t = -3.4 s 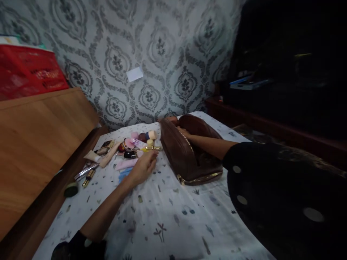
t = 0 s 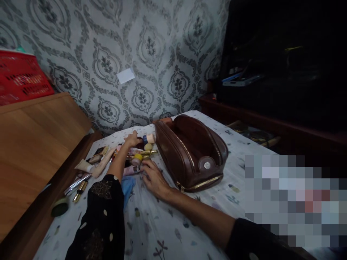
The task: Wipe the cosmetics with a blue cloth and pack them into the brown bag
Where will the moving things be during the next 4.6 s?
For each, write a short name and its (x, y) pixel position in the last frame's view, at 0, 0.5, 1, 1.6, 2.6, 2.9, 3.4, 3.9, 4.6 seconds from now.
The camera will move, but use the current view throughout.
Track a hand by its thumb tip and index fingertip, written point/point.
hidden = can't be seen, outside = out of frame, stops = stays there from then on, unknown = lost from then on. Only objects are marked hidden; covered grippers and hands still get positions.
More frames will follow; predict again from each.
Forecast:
round pink jar: (128, 142) (128, 142) (128, 142) (128, 142) (128, 142) (130, 143) (138, 144) (141, 148) (139, 150)
dark red bottle with white cap: (139, 142) (139, 143) (140, 156) (144, 155) (144, 179) (143, 178) (142, 182) hidden hidden
left hand: (142, 140)/(138, 135) (139, 142)/(139, 135) (144, 153)/(145, 151) (150, 149)/(146, 149) (137, 159)/(137, 160) (130, 141)/(127, 138) (141, 148)/(138, 141) (142, 152)/(141, 143) (137, 163)/(139, 161)
right hand: (144, 176)/(139, 174) (144, 175)/(139, 173) (151, 166)/(149, 155) (149, 172)/(143, 166) (149, 164)/(147, 163) (141, 178)/(139, 170) (138, 187)/(137, 175) (143, 178)/(139, 170) (143, 179)/(140, 171)

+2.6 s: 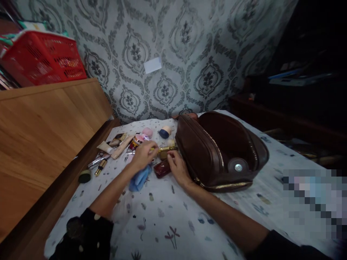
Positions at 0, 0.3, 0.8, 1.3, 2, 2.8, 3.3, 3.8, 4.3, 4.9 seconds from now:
blue cloth: (140, 179) (140, 179) (140, 179) (140, 179) (140, 179) (140, 179) (140, 179) (131, 181) (141, 170) (149, 185)
round pink jar: (147, 133) (149, 133) (156, 135) (160, 140) (158, 141) (156, 151) (154, 164) (150, 177) (155, 185) (161, 192)
long pale pink tube: (146, 160) (146, 160) (146, 160) (146, 160) (146, 160) (146, 160) (142, 161) (137, 163) stops
left hand: (157, 149)/(157, 150) (150, 131)/(147, 128) (159, 140)/(157, 132) (161, 144)/(160, 135) (154, 153)/(157, 151) (157, 138)/(156, 141) (153, 161)/(154, 160) (134, 177)/(134, 171) (138, 176)/(139, 173) (150, 189)/(151, 178)
right hand: (168, 155)/(166, 155) (158, 167)/(157, 159) (155, 174)/(154, 164) (160, 167)/(156, 159) (160, 168)/(158, 161) (164, 161)/(160, 156) (161, 167)/(158, 156) (151, 187)/(146, 168) (154, 194)/(151, 175) (160, 201)/(157, 184)

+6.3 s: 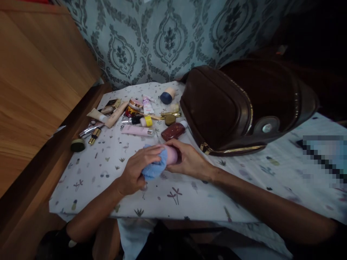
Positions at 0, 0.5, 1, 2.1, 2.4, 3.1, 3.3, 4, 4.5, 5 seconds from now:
blue cloth: (155, 165) (149, 161) (149, 164) (149, 165) (146, 157) (145, 154) (145, 154) (152, 160) (151, 161) (150, 164)
round pink jar: (170, 155) (168, 148) (165, 154) (166, 156) (165, 151) (164, 149) (164, 152) (166, 142) (166, 145) (168, 150)
left hand: (155, 172)/(161, 161) (150, 165)/(153, 157) (161, 166)/(158, 145) (157, 162)/(157, 146) (146, 149)/(145, 143) (148, 158)/(153, 145) (151, 154)/(154, 144) (155, 152)/(155, 153) (151, 151)/(150, 153) (151, 159)/(151, 154)
right hand: (163, 167)/(163, 150) (163, 160)/(166, 141) (161, 167)/(161, 143) (162, 168)/(159, 151) (166, 154)/(162, 142) (167, 153)/(161, 138) (168, 156)/(160, 144) (165, 153)/(168, 134) (165, 154)/(166, 136) (173, 167)/(162, 137)

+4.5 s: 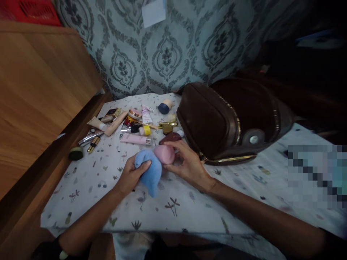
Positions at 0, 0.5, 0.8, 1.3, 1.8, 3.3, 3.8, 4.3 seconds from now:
blue cloth: (149, 170) (148, 173) (144, 175) (145, 162) stops
round pink jar: (164, 154) (164, 159) (168, 164) (268, 98) (244, 106) (204, 116) hidden hidden
left hand: (149, 160)/(148, 162) (150, 168)/(149, 162) (137, 166)/(147, 153) (175, 143)/(181, 127) (232, 139)/(252, 121) (227, 139)/(254, 120) (227, 140)/(254, 120) (225, 141)/(254, 116)
right hand: (163, 163)/(164, 145) (171, 176)/(161, 146) (172, 189)/(163, 148) (265, 116)/(266, 79) (238, 115)/(242, 102) (201, 112)/(205, 110) unknown

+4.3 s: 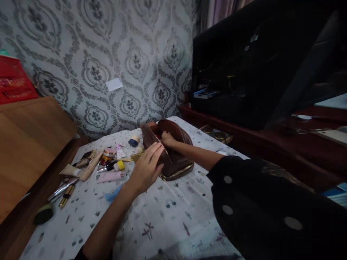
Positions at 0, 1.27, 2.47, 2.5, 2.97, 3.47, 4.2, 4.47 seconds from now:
blue cloth: (112, 194) (124, 206) (119, 171) (119, 171) (114, 160) (100, 160) (126, 176) (120, 179)
long pale pink tube: (111, 176) (111, 176) (107, 167) (107, 166) (104, 154) (109, 150) stops
left hand: (161, 162)/(165, 146) (131, 186)/(131, 173) (119, 170)/(122, 167) (119, 170)/(122, 167) (114, 159)/(115, 158) (100, 154)/(99, 154) (128, 181)/(135, 173) (123, 184)/(128, 177)
right hand: (155, 135)/(158, 133) (142, 171)/(137, 166) (146, 176)/(135, 169) (146, 176)/(135, 169) (146, 176)/(136, 169) (144, 175)/(135, 168) stops

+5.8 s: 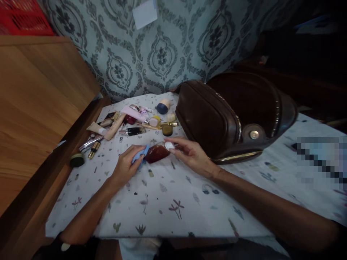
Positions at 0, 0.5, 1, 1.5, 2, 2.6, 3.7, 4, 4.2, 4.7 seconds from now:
blue cloth: (140, 155) (163, 151) (145, 155) (156, 153) (165, 153) (179, 151) (236, 208) hidden hidden hidden
dark red bottle with white cap: (158, 152) (167, 148) (159, 150) (162, 150) (168, 147) (167, 149) (171, 157) (169, 167) (178, 164) (264, 135)
left hand: (143, 155)/(147, 148) (155, 163)/(170, 155) (144, 157)/(153, 147) (145, 158)/(154, 150) (155, 165)/(169, 153) (161, 155)/(162, 143) unknown
right hand: (170, 149)/(163, 141) (170, 147)/(168, 146) (168, 151)/(165, 146) (170, 145)/(173, 150) (170, 147)/(168, 146) (168, 155)/(166, 149) (185, 145)/(175, 141) (176, 151)/(170, 148) (186, 149)/(180, 146) (302, 105)/(260, 107)

